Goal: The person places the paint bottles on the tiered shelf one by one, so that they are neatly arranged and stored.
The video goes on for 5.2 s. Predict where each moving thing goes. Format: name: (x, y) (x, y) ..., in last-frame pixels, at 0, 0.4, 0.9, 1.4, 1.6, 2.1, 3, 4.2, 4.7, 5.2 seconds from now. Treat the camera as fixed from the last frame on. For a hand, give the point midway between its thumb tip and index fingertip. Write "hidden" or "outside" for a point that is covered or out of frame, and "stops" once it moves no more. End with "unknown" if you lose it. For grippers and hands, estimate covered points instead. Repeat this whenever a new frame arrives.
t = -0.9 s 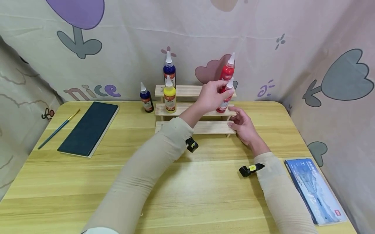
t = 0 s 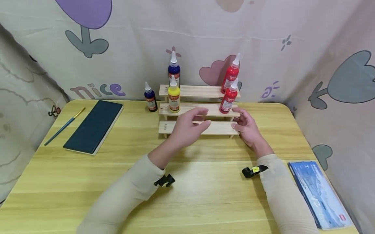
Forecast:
dark blue paint bottle: (151, 99) (151, 99) (151, 99) (151, 99) (151, 98) (150, 100) (146, 104) (153, 115) (173, 115) (191, 114)
left hand: (206, 115) (159, 115) (135, 96) (141, 88) (144, 89) (145, 91) (138, 94) (146, 105) (168, 105) (189, 104)

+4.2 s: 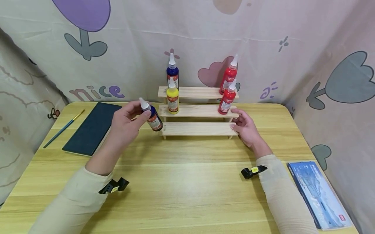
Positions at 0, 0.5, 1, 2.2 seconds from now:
dark blue paint bottle: (152, 116) (171, 116) (190, 115) (203, 119)
left hand: (144, 107) (166, 107) (188, 105) (204, 111)

